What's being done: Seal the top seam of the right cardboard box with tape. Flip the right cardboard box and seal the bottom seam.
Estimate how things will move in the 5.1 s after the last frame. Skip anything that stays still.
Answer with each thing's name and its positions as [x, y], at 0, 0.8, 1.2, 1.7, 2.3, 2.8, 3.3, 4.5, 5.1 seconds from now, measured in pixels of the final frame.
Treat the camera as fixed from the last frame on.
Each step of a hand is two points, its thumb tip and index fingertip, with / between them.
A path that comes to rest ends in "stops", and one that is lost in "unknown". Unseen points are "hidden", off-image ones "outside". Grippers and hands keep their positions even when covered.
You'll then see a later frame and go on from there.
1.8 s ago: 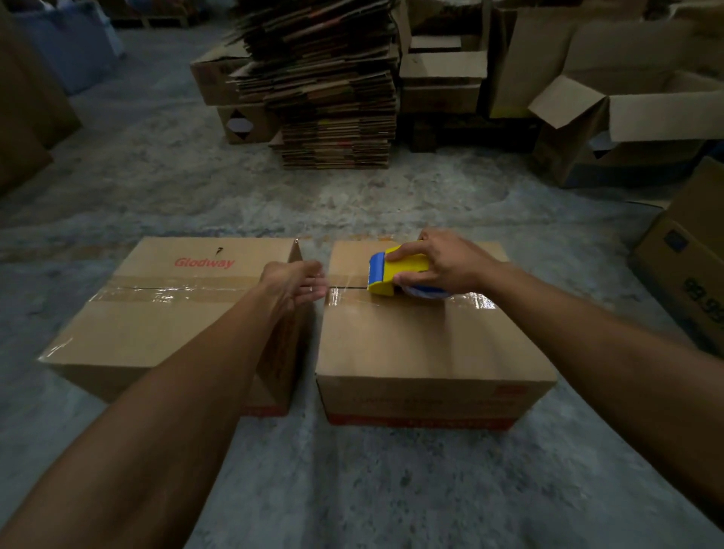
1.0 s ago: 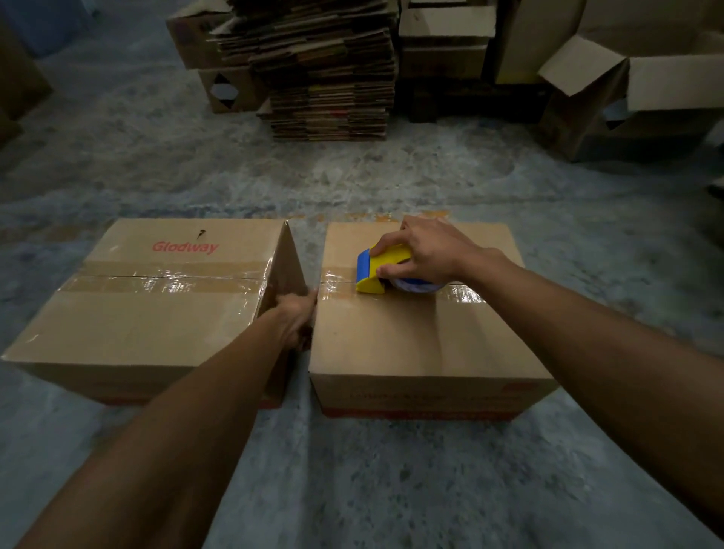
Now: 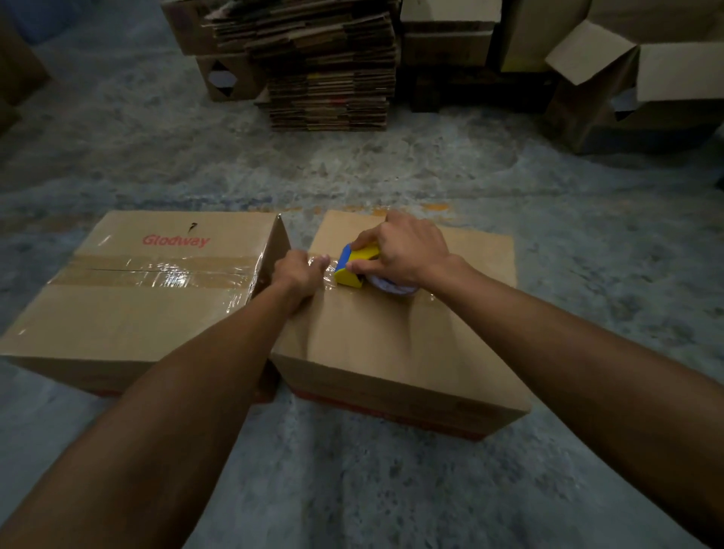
yellow and blue tape dispenser: [364, 266] [411, 265] [486, 280] [530, 286] [549, 301] [567, 305] [556, 320] [486, 233] [465, 236]
Glodway cardboard box: [398, 319] [404, 313] [403, 316] [410, 310] [409, 307] [408, 308] [403, 307] [409, 308] [397, 277]
left hand: [326, 254]/[312, 270] [378, 260]/[377, 233] [380, 259]/[376, 232] [449, 272]/[447, 242] [508, 288]/[503, 254] [510, 287]/[504, 254] [508, 288]/[503, 254] [358, 285]/[337, 297] [341, 285]/[301, 263]
right hand: [346, 267]/[353, 243] [390, 268]/[401, 245] [472, 281]/[475, 260] [512, 286]/[514, 265] [530, 297]/[537, 277] [570, 308]/[553, 285] [530, 295]/[541, 302] [495, 239]/[502, 249] [469, 241]/[472, 246]

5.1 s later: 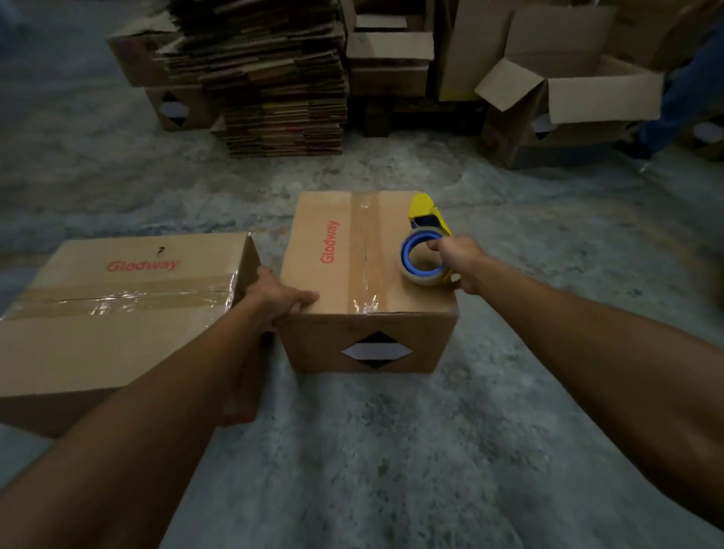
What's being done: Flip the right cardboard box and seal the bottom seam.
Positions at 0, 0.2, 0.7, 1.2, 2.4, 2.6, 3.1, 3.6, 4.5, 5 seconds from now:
yellow and blue tape dispenser: [425, 240] [401, 239] [353, 248] [356, 247] [379, 287] [378, 286] [376, 288] [375, 291] [378, 284] [401, 279]
left hand: [316, 294]/[275, 277] [312, 292]/[266, 281] [312, 232]/[329, 247] [313, 248]/[318, 247] [268, 301]/[267, 305] [270, 307]/[269, 309] [275, 316]/[263, 316] [338, 321]/[326, 271] [344, 325]/[330, 266] [358, 311]/[345, 264]
right hand: [429, 243]/[432, 248] [407, 241]/[409, 233] [358, 263]/[342, 210] [364, 258]/[345, 217] [379, 295]/[362, 262] [379, 295]/[363, 263] [376, 296]/[360, 265] [363, 297]/[356, 269] [365, 283]/[364, 259] [388, 278]/[389, 260]

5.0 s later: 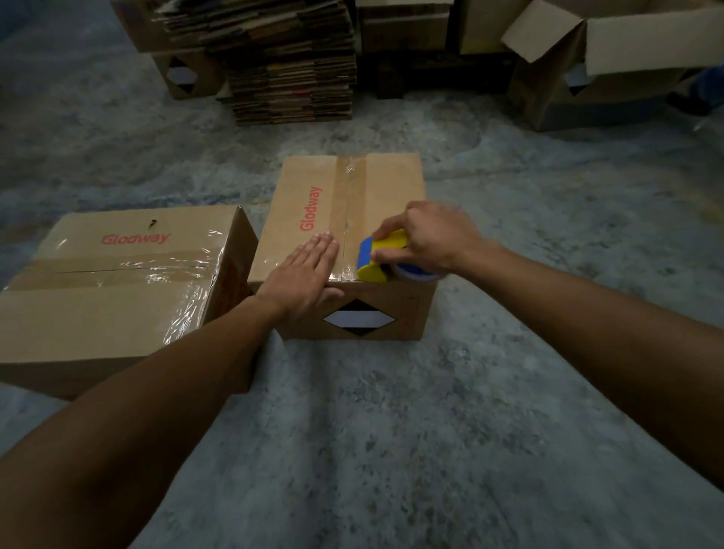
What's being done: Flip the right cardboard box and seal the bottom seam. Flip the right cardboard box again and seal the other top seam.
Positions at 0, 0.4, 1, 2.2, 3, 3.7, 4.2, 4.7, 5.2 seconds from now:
yellow and blue tape dispenser: [387, 256] [401, 256] [440, 269] [479, 195] [455, 226] [389, 217] [335, 227] [338, 213] [359, 238]
Glodway cardboard box: [345, 247] [350, 247] [341, 234] [436, 267] [402, 286] [361, 257] stops
left hand: [345, 288]/[334, 238] [373, 292]/[352, 229] [371, 279]/[347, 223] [344, 304]/[400, 272] [317, 260]/[298, 243] [303, 263]/[279, 260] [288, 218]/[313, 232] [299, 217]/[313, 225] [264, 239]/[264, 245]
right hand: [370, 254]/[376, 234] [384, 255]/[387, 230] [426, 267]/[430, 246] [490, 208]/[495, 176] [467, 223]/[464, 209] [400, 229]/[383, 190] [357, 237]/[322, 200] [363, 223]/[332, 180] [381, 240]/[347, 207]

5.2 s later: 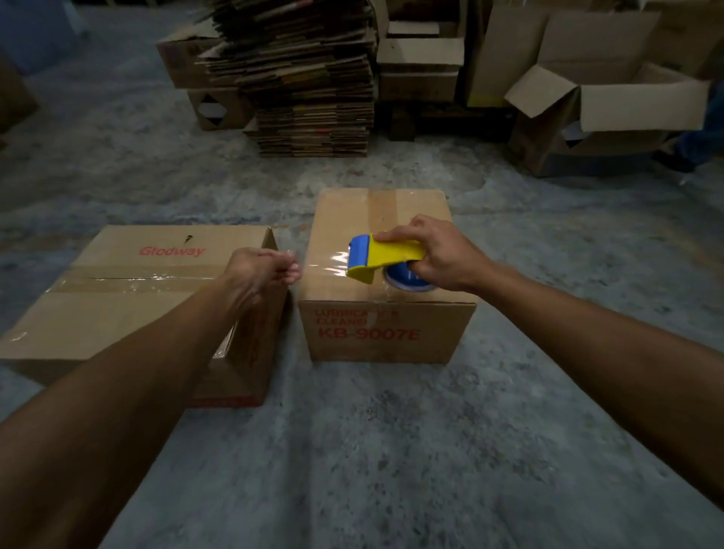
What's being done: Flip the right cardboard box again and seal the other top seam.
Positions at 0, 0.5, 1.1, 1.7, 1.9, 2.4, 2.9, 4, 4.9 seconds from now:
yellow and blue tape dispenser: [387, 259] [371, 279] [368, 280] [365, 279] [398, 278] [399, 279] [444, 275] [499, 280] [539, 360]
Glodway cardboard box: [385, 281] [385, 281] [385, 281] [386, 274] [386, 273] [388, 271] [391, 266] stops
left hand: [299, 256]/[299, 262] [294, 280]/[293, 288] [304, 292]/[299, 315] [341, 311]/[335, 269] [333, 307]/[336, 270] [383, 303]/[368, 263] [377, 297]/[366, 260] [471, 305]/[457, 263] [461, 308]/[457, 262]
right hand: [407, 262]/[378, 232] [379, 280]/[357, 254] [375, 278]/[352, 255] [350, 280]/[354, 259] [381, 278]/[382, 258] [385, 273]/[387, 258] [433, 271]/[436, 257] [486, 274]/[490, 260] [501, 336]/[528, 344]

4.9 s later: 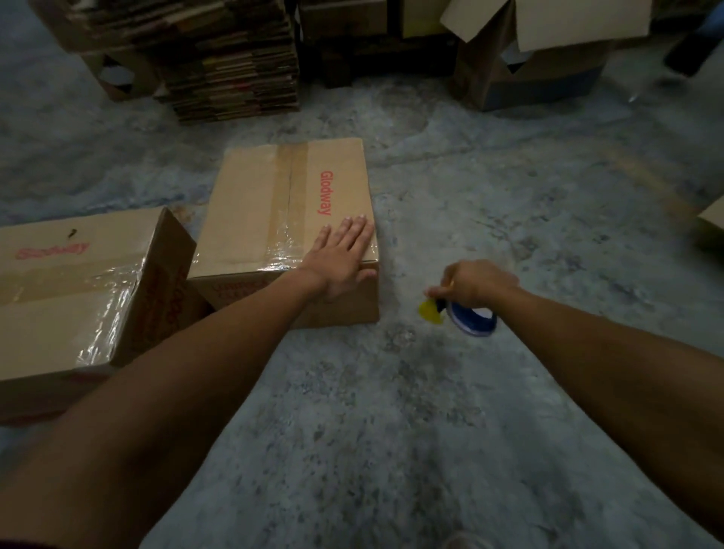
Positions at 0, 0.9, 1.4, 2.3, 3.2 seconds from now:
yellow and blue tape dispenser: [459, 312] [394, 204] [376, 216] [290, 226] [198, 452]
Glodway cardboard box: [290, 232] [296, 259] [309, 271] [268, 298] [204, 328]
left hand: [376, 270]/[370, 221] [300, 280]/[227, 258] [237, 251]/[221, 247] [184, 311]/[166, 296] [103, 387]/[105, 323]
right hand: [419, 293]/[450, 297] [392, 210]/[407, 215] [369, 232]/[372, 229] [304, 228]/[320, 226] [195, 463]/[218, 478]

